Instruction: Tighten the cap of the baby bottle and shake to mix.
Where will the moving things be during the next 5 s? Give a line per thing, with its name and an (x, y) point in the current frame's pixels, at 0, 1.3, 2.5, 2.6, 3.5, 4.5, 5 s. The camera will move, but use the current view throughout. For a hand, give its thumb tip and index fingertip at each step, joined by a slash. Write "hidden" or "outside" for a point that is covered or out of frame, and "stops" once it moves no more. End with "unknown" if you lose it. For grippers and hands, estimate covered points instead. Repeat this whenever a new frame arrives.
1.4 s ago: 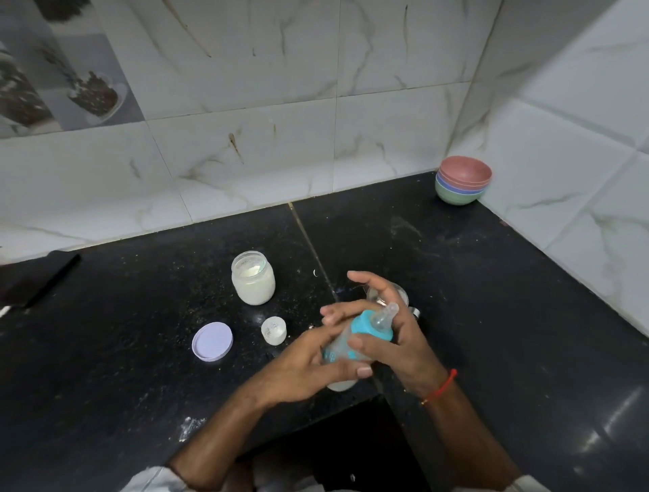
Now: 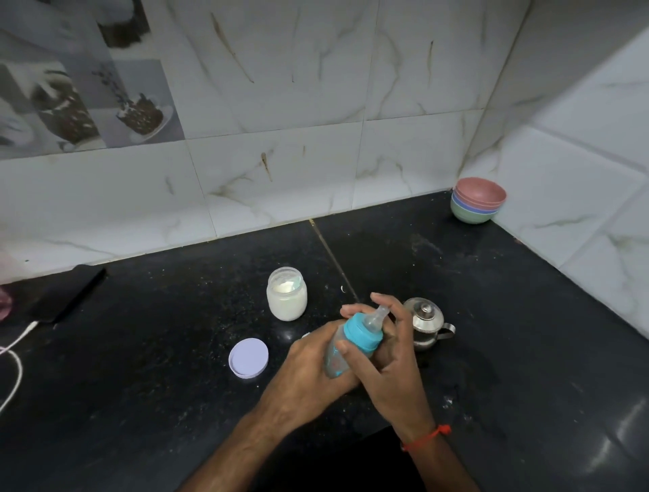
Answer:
baby bottle with blue collar: (355, 342) (388, 329) (406, 353) (460, 320) (483, 316) (463, 330) (432, 330)
left hand: (366, 365)/(358, 323) (309, 320)/(302, 286) (359, 341)/(349, 303) (357, 336)/(347, 301) (346, 327)/(347, 298) (348, 333)/(348, 303) (349, 335)/(350, 306)
right hand: (340, 342)/(373, 291) (402, 314)/(426, 283) (418, 335)/(435, 289) (493, 311)/(468, 293) (500, 322)/(464, 301) (490, 334)/(460, 314) (469, 328)/(456, 313)

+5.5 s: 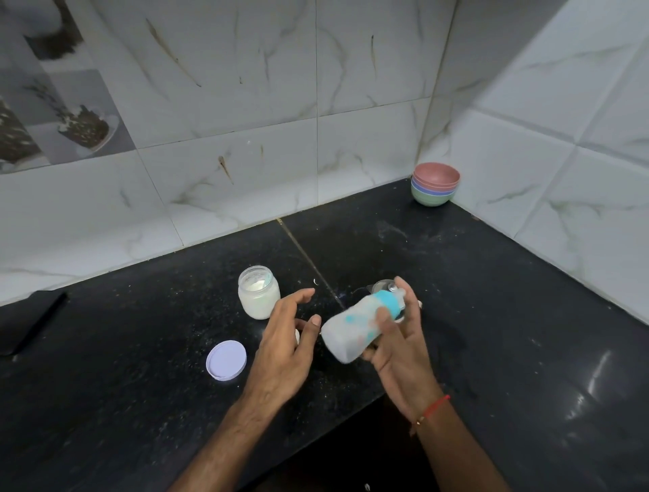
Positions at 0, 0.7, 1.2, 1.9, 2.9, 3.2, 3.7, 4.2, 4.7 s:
baby bottle with blue collar: (362, 325) (429, 298) (450, 294) (379, 324) (382, 321) (454, 277) (452, 281) (416, 292) (405, 300)
right hand: (384, 304)/(390, 279) (449, 303)/(430, 288) (471, 300)/(447, 284) (389, 310)/(413, 273) (398, 303)/(415, 268) (475, 282)/(453, 268) (472, 283)/(456, 271) (437, 290)/(429, 277) (424, 290)/(437, 271)

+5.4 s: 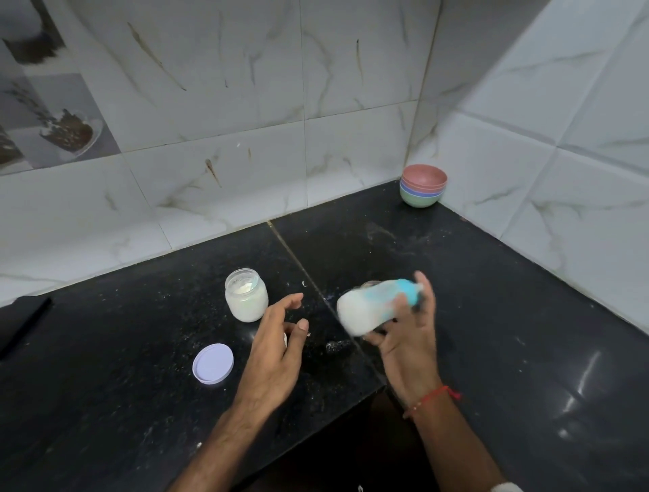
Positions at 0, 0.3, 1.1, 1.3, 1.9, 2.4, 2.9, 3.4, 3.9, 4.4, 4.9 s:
baby bottle with blue collar: (377, 306) (357, 324) (411, 292) (344, 341) (416, 283) (419, 280) (419, 278) (400, 284) (384, 293) (348, 321) (417, 281)
left hand: (302, 323)/(303, 296) (304, 325)/(304, 299) (302, 318)/(302, 298) (300, 317)/(303, 297) (300, 316)/(303, 295) (301, 317)/(303, 296) (300, 315)/(303, 294) (299, 308)/(301, 289) (300, 311)/(302, 290) (299, 309)/(302, 290) (293, 312)/(293, 292)
right hand: (397, 293)/(408, 272) (363, 316)/(388, 271) (431, 296)/(425, 284) (350, 334)/(372, 276) (438, 277)/(439, 270) (438, 281)/(439, 273) (433, 278)/(443, 273) (408, 276)/(433, 263) (397, 284)/(416, 270) (345, 313)/(369, 269) (445, 284)/(422, 275)

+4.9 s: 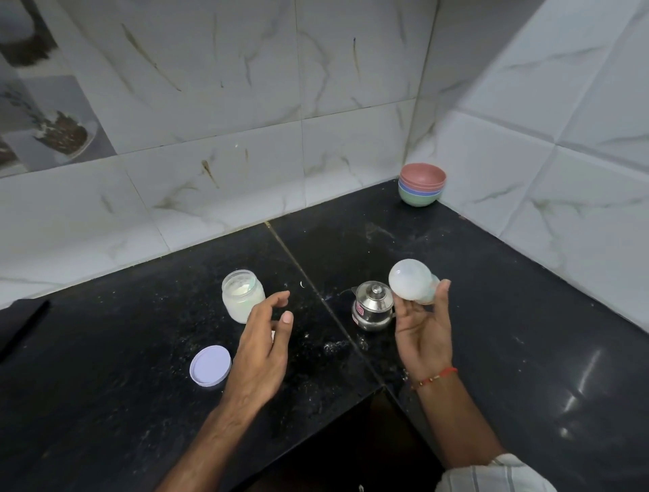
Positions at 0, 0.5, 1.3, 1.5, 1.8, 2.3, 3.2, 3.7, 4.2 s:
baby bottle with blue collar: (414, 281) (365, 304) (372, 314) (343, 339) (391, 300) (402, 286) (340, 316) (334, 257) (328, 268)
left hand: (288, 314)/(288, 294) (298, 317)/(300, 296) (297, 316)/(299, 295) (297, 317)/(300, 296) (295, 317)/(296, 296) (294, 312)/(296, 291) (285, 310)/(286, 289) (265, 317)/(270, 302) (237, 316)/(241, 301)
right hand: (442, 284)/(420, 276) (363, 299)/(400, 248) (395, 301)/(383, 293) (334, 344)/(351, 285) (414, 299)/(399, 290) (393, 288)/(460, 258) (328, 317)/(352, 269) (323, 261)/(337, 227) (321, 277)/(329, 241)

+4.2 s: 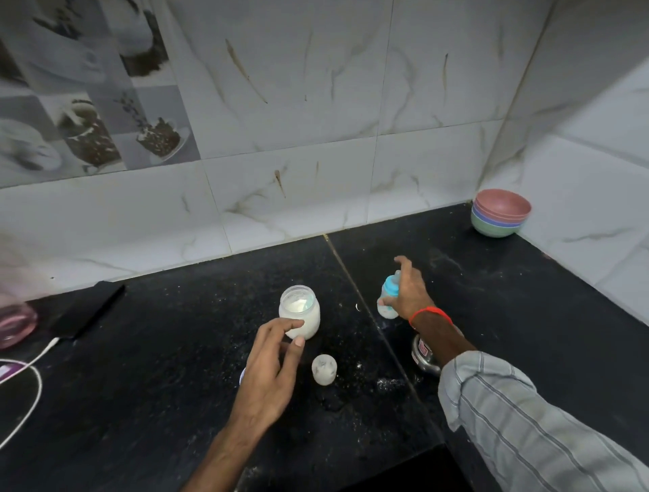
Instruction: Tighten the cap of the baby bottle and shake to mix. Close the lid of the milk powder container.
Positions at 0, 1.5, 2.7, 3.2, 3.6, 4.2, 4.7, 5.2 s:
glass jar of milk powder: (299, 311) (299, 312) (349, 369) (364, 365) (375, 378) (378, 408) (368, 407) (372, 362)
lavender jar lid: (242, 377) (364, 335) (393, 357) (412, 354) (411, 366) (412, 394) (394, 391) (388, 344)
left hand: (298, 340)/(304, 324) (319, 338)/(284, 290) (354, 408)/(358, 319) (371, 409)/(371, 315) (383, 425)/(385, 323) (383, 456)/(391, 358) (385, 457)/(394, 356) (393, 407)/(374, 320)
right hand: (382, 304)/(394, 266) (367, 337)/(374, 352) (401, 391)/(376, 319) (412, 374)/(409, 327) (400, 361)/(415, 326) (385, 375)/(406, 351) (367, 390)/(384, 362) (404, 333)/(397, 311)

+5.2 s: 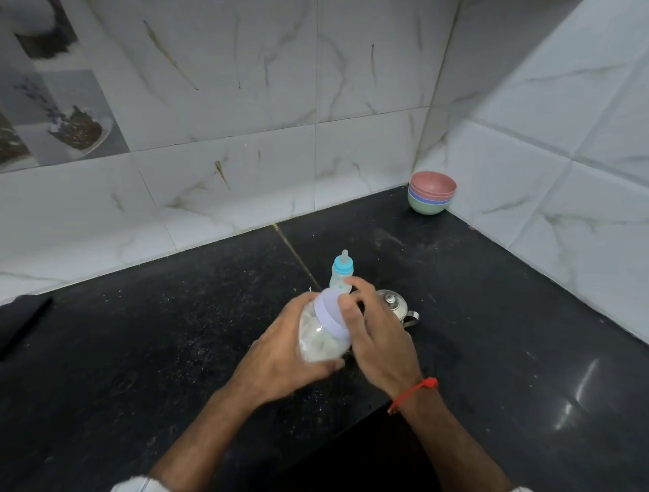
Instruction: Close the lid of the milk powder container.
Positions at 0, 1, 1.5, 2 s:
glass jar of milk powder: (323, 331) (304, 287) stops
lavender jar lid: (336, 312) (303, 272) stops
small steel pot with lid: (391, 308) (382, 310) (369, 301) (368, 301)
small translucent bottle cap: (280, 347) (280, 347) (296, 327) (316, 317)
left hand: (344, 367)/(323, 293) (316, 318)/(270, 280) (311, 339)/(298, 311) (329, 333)/(319, 298)
right hand: (346, 298)/(342, 283) (373, 318)/(397, 280) (361, 304)/(382, 275) (361, 306)/(382, 277)

